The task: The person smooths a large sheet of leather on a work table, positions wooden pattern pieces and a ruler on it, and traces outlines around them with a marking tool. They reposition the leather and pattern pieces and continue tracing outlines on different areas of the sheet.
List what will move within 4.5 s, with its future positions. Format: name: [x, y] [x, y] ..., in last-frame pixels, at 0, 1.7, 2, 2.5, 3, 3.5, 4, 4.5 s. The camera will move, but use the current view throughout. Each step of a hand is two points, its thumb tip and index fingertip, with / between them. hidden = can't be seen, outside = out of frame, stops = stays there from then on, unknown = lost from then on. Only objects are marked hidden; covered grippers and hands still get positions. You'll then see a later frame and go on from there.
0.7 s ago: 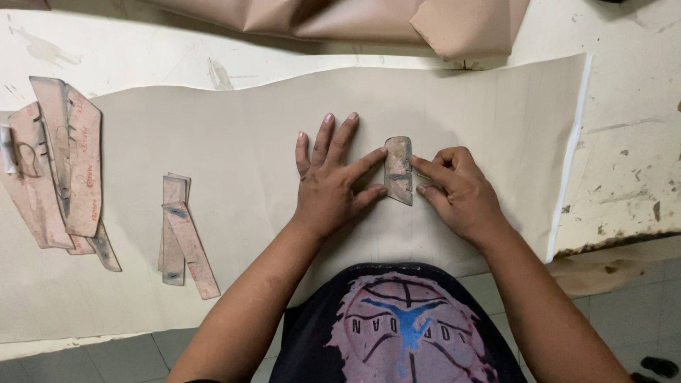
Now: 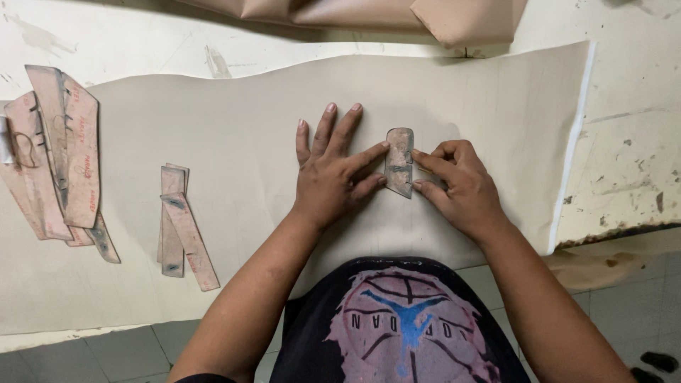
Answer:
small notched pattern piece with dark smudges: [399, 163] [416, 151] [407, 155] [412, 156] [401, 160] [398, 163] [399, 154] [435, 186]
small rounded tan pattern piece: hidden hidden hidden hidden [329, 76] [407, 84] [409, 79] [339, 146]
left hand: [385, 184]/[386, 149] outside outside outside [315, 101]/[325, 83] [397, 116]/[398, 93] [408, 124]/[416, 66] [334, 129]/[332, 100]
right hand: [417, 187]/[415, 155] [421, 184]/[436, 144] [416, 187]/[426, 148] [414, 186]/[431, 150] [410, 191]/[419, 153] [407, 194]/[415, 154] [385, 188]/[425, 139] [429, 192]/[430, 191]

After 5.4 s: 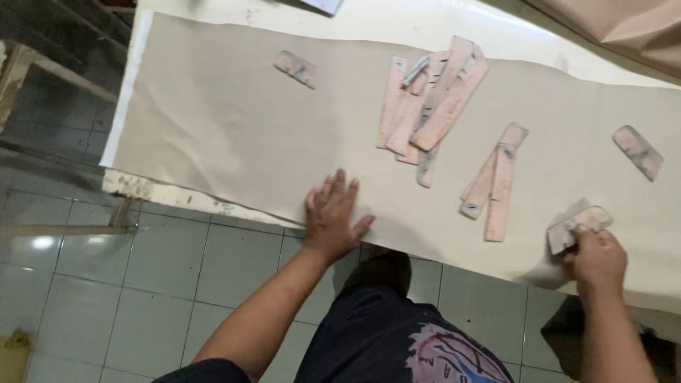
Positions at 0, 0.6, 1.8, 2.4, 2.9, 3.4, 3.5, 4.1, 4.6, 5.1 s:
small notched pattern piece with dark smudges: [576, 227] [415, 195] [209, 95] [200, 99] [193, 100] [189, 78] [188, 92] [197, 95] stops
large beige leather sheet: [511, 176] [454, 166] [240, 97] stops
left hand: [371, 217]/[353, 179] [271, 168]/[270, 144] [191, 110]/[195, 86] [186, 113]/[191, 92] [180, 111]/[188, 92] [176, 106]/[183, 88] [176, 105]/[181, 87] [183, 108]/[186, 88] [180, 110]/[184, 90] [172, 105]/[185, 89]
right hand: [579, 227]/[571, 235] [412, 194]/[415, 197] [211, 101]/[223, 96] [233, 106]/[233, 103] [199, 115]/[213, 79] [195, 102]/[197, 98] [192, 125]/[187, 116] [213, 115]/[210, 91] [204, 117]/[203, 91] [205, 117]/[206, 93]

